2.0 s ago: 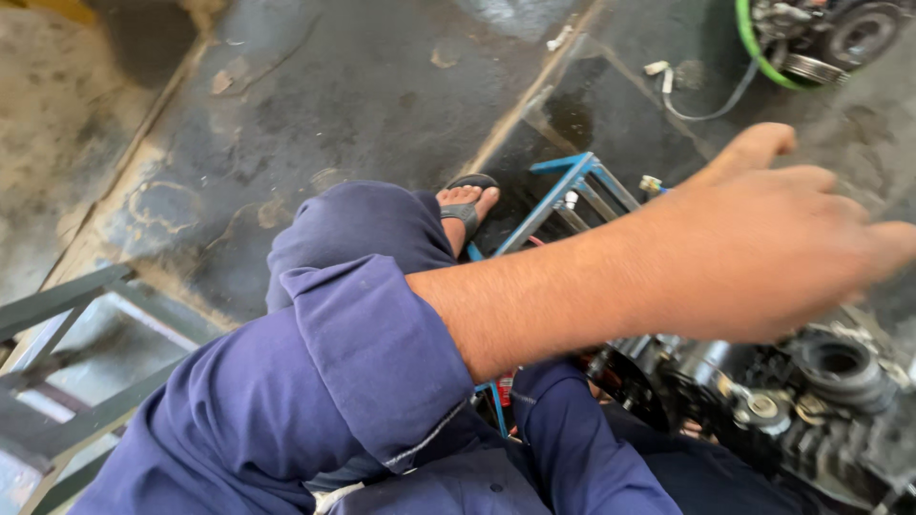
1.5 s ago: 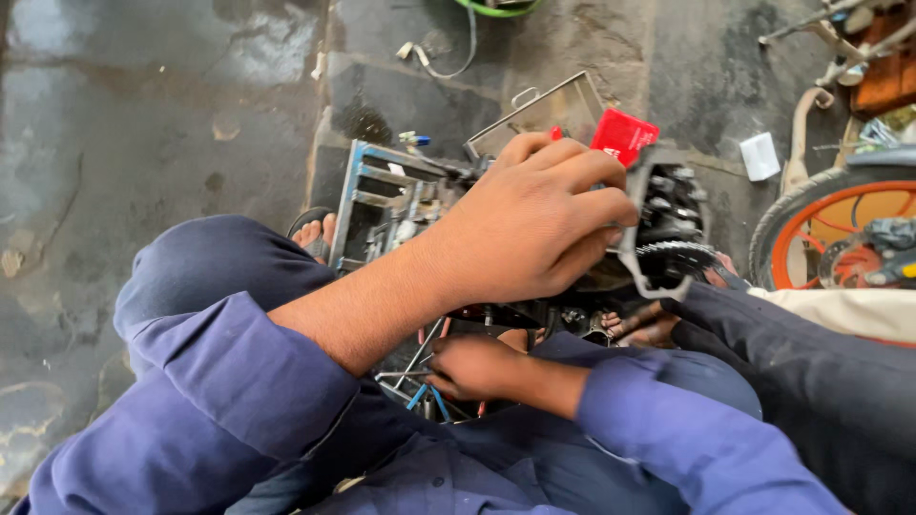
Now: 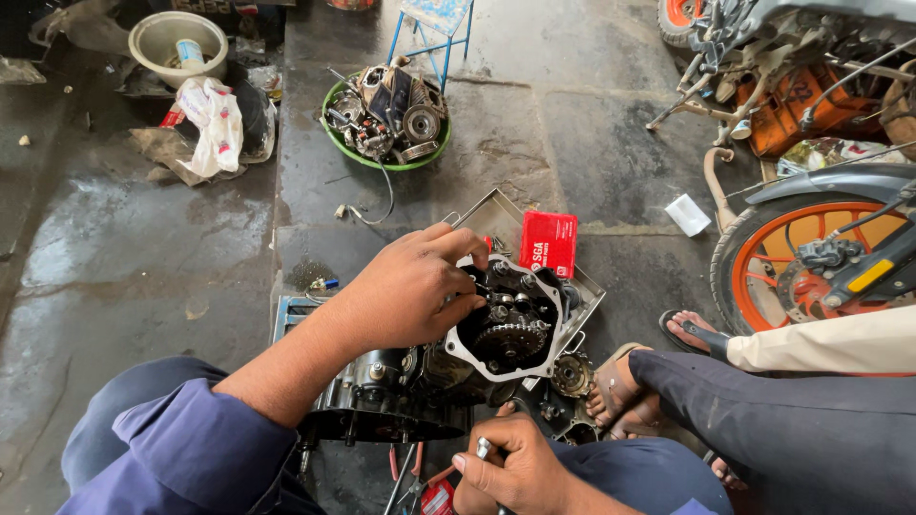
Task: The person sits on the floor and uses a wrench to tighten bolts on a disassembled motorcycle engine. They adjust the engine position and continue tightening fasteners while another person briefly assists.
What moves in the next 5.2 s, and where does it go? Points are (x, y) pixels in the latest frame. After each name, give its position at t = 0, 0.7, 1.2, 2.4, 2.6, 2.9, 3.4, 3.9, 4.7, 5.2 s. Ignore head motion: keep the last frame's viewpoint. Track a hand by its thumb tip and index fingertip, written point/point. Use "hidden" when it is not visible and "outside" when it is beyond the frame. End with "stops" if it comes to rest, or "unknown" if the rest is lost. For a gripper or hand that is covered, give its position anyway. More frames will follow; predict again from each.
silver ring spanner: (492, 475) (534, 454) (560, 422) (561, 412) (543, 449) (419, 504) (516, 367) (555, 350) (597, 337) (548, 296)
motorcycle engine with open cylinder head: (437, 351) (436, 357) (434, 354) (428, 351) (428, 350) (427, 351) (416, 358) stops
left hand: (476, 309)/(468, 301) (469, 315)/(459, 310) (466, 289)/(458, 279) (459, 277)/(466, 263) (456, 279)/(465, 264) (462, 278)/(468, 272) (480, 269)/(499, 253) (503, 271)/(498, 256) (522, 294)/(523, 282) (484, 280)/(470, 273)
right hand: (462, 462)/(490, 475) (516, 410)/(536, 444) (552, 368)/(561, 397) (550, 349)/(565, 370) (530, 389)/(543, 407) (414, 508)/(418, 508) (529, 331)/(489, 295) (546, 315)/(511, 290) (650, 297)/(581, 311) (543, 306)/(522, 284)

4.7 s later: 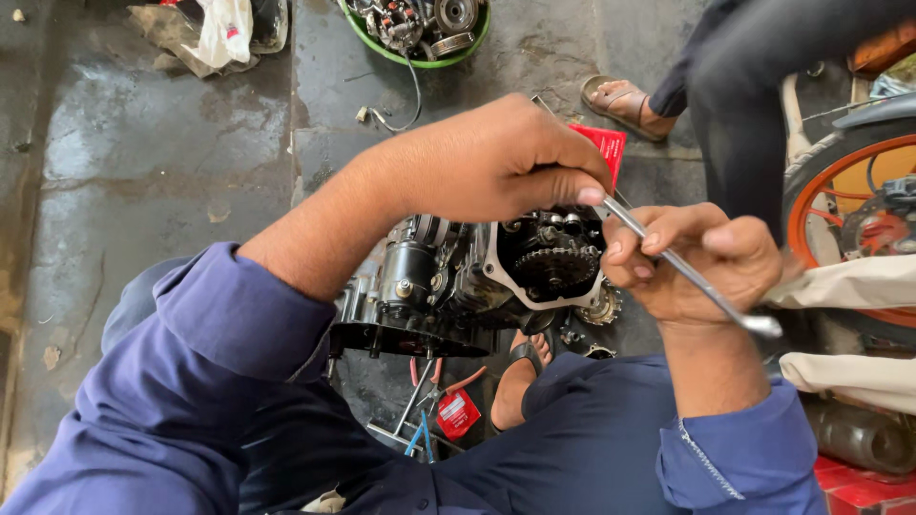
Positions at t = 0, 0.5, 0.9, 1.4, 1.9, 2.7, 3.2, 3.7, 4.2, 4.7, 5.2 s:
silver ring spanner: (676, 260) (607, 214) (593, 203) (599, 191) (610, 205) (603, 213) (597, 221) (595, 235) (592, 191) (614, 207) (597, 198)
left hand: (599, 205)/(596, 191) (541, 189)/(523, 181) (543, 192)/(535, 183) (526, 195)/(528, 185) (514, 184)/(529, 183) (521, 181)/(530, 181) (526, 179)/(524, 180) (576, 155)/(557, 184) (559, 102)/(585, 151) (602, 164)/(587, 166) (634, 178)/(626, 157)
right hand: (741, 219)/(654, 231) (601, 224)/(581, 197) (614, 210)/(590, 190) (608, 189)/(575, 175) (609, 215)/(585, 189) (615, 225)/(582, 192) (603, 240)/(582, 200) (603, 234)/(601, 225) (621, 184)/(625, 193) (620, 215)/(614, 191) (682, 156)/(667, 141)

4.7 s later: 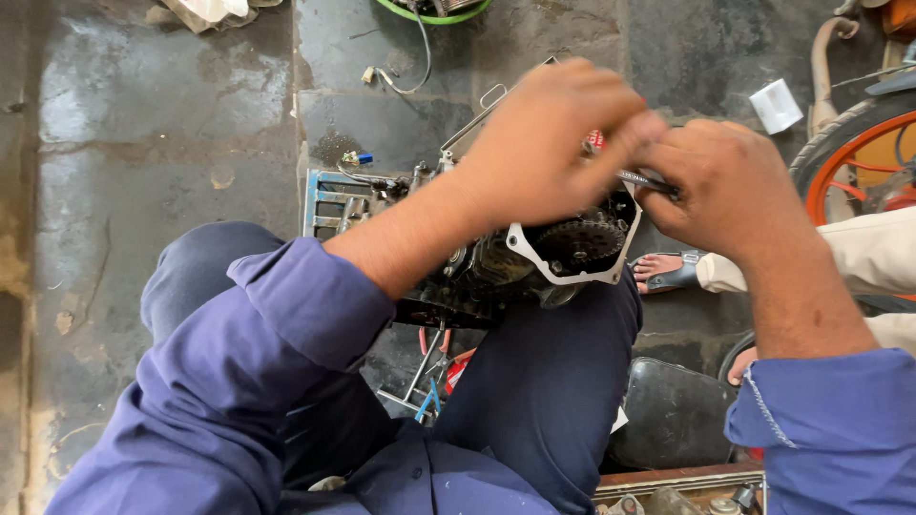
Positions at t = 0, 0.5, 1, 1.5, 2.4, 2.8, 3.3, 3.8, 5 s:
silver ring spanner: (651, 183) (642, 175) (642, 175) (642, 175) (628, 163) (635, 163) (643, 162) (657, 166) (649, 161)
small round-headed tappet adjusting key: hidden (746, 157) (672, 101) (585, 130) hidden hidden (570, 122) stops
left hand: (643, 137)/(624, 138) (677, 153)/(669, 130) (638, 160)/(687, 90) (619, 103)/(562, 103) (593, 111)/(539, 129) (583, 102)/(555, 118) (579, 140)/(552, 137) (578, 144)/(559, 132) (580, 146)/(559, 134)
right hand: (649, 190)/(645, 165) (725, 129)/(709, 112) (738, 133)/outside (631, 155)/(645, 122) (629, 167)/(627, 133) (633, 170)/(630, 140) (635, 173)/(630, 141) (630, 184)/(626, 151) (635, 164)/(617, 161)

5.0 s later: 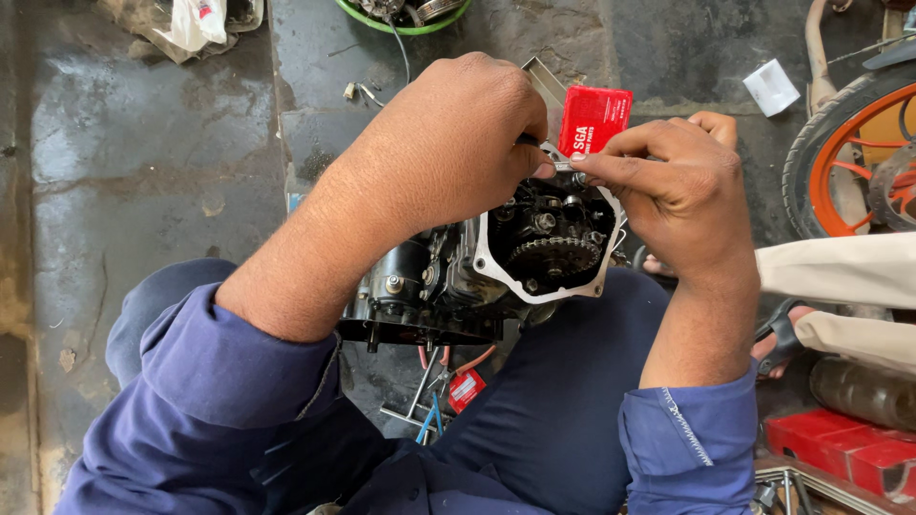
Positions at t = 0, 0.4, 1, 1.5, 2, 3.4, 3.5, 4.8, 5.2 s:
silver ring spanner: (608, 175) (610, 172) (608, 172) (607, 172) (608, 183) (599, 160) (616, 156) (608, 235) (646, 177)
left hand: (540, 162)/(517, 151) (539, 163)/(516, 152) (542, 165)/(521, 152) (539, 164)/(516, 153) (532, 161)/(520, 153) (527, 168)/(504, 155) (534, 167)/(509, 153) (532, 158)/(510, 129) (553, 139)/(535, 125)
right hand: (605, 173)/(584, 172) (597, 166)/(577, 161) (593, 169)/(578, 160) (593, 172)/(582, 162) (556, 250)/(569, 166) (579, 182)/(545, 154) (576, 224)/(549, 155) (561, 250)/(554, 168) (598, 180)/(589, 138)

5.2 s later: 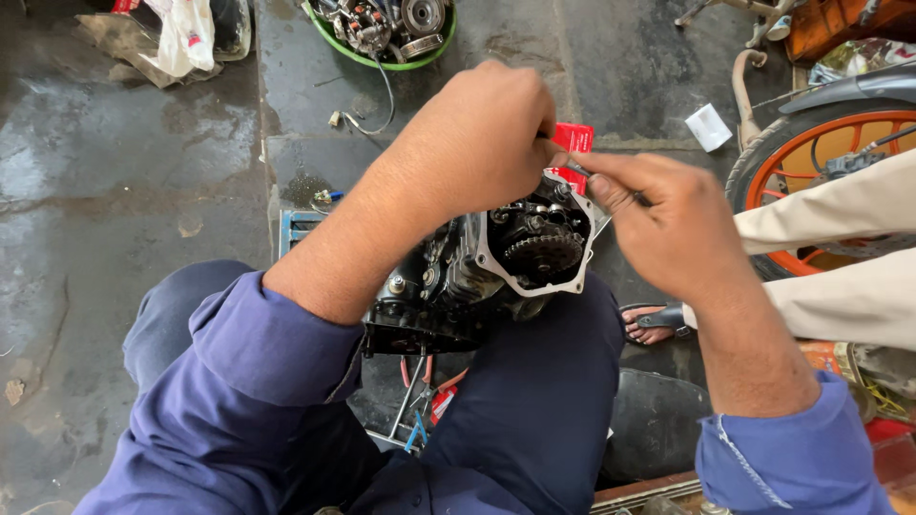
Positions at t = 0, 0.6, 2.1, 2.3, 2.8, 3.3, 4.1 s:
silver ring spanner: (623, 186) (631, 191) (606, 207) (605, 206) (606, 215) (599, 216) (582, 205)
small round-headed tappet adjusting key: hidden (594, 141) (546, 167) (546, 167) (545, 177) (538, 184) (532, 147)
left hand: (544, 155)/(529, 144) (488, 171)/(491, 184) (486, 191)/(486, 181) (488, 192)/(488, 181) (484, 186)/(489, 178) (500, 187)/(497, 181) (533, 161)/(539, 154)
right hand: (584, 188)/(574, 154) (617, 183)/(617, 157) (586, 201)/(582, 177) (583, 202)/(580, 177) (587, 206)/(581, 182) (580, 212)/(575, 187) (567, 201)/(554, 176)

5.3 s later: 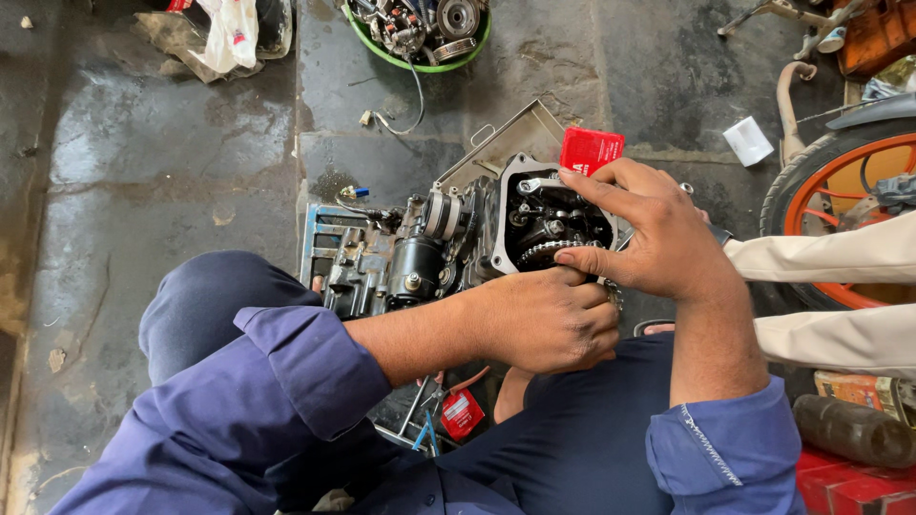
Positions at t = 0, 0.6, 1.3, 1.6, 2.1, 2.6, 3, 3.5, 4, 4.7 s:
silver ring spanner: (601, 186) (591, 192) (601, 205) (600, 206) (589, 221) (672, 252) (642, 291) (649, 286) (633, 291) (650, 295)
left hand: (601, 360)/(591, 330) (601, 357)/(587, 333) (595, 356)/(589, 329) (593, 349)/(587, 325) (588, 352)/(584, 330) (578, 363)/(563, 346) (586, 370)/(573, 348) (585, 363)/(577, 342) (593, 373)/(571, 350) (592, 379)/(564, 355)
right hand: (561, 264)/(564, 178) (584, 198)/(570, 169) (582, 246)/(563, 189) (565, 252)/(561, 192) (569, 247)/(564, 198) (646, 255)/(644, 223) (623, 284)/(625, 254) (610, 314)/(635, 244) (589, 306)/(630, 253) (634, 281)/(637, 250)

